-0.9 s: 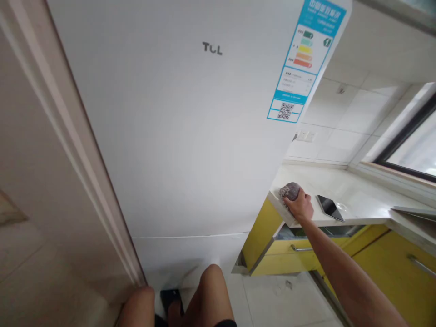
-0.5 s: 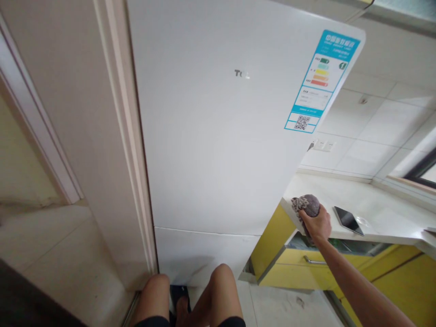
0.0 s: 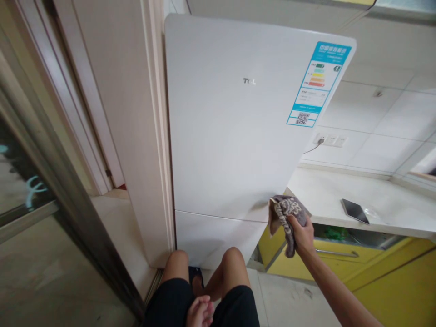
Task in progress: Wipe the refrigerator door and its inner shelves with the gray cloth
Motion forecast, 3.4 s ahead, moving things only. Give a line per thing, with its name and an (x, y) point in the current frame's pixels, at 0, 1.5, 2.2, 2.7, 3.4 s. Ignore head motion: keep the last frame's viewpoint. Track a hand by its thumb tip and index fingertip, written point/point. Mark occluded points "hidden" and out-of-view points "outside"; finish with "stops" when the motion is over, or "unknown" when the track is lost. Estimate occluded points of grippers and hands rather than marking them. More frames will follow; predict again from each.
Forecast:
gray patterned cloth: (287, 216) (185, 288) (190, 290) stops
white upper refrigerator door: (242, 127) (242, 127) (242, 127) (238, 127) (232, 125)
left hand: (207, 296)/(207, 296) (188, 290)/(194, 282) (185, 291)/(197, 282) (183, 292)/(196, 283) (184, 290)/(191, 282)
right hand: (288, 213)/(294, 211) (192, 326)/(183, 262) (173, 197)/(171, 195) (171, 195)/(170, 192) (168, 202)/(167, 200)

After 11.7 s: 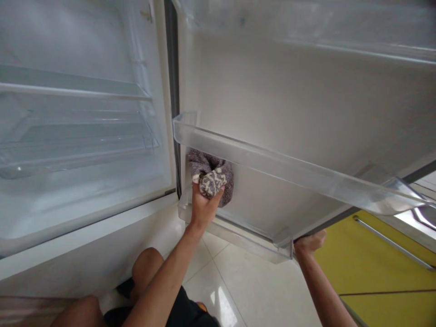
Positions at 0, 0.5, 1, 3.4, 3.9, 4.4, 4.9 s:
gray patterned cloth: (211, 176) (313, 229) (273, 227) (269, 212) (430, 316) hidden (181, 65)
white upper refrigerator door: hidden hidden (286, 120) hidden hidden hidden (279, 139)
left hand: (224, 187)/(210, 177) (301, 251)/(305, 219) (254, 235)/(270, 215) (285, 228)/(260, 195) outside/(395, 274) unknown

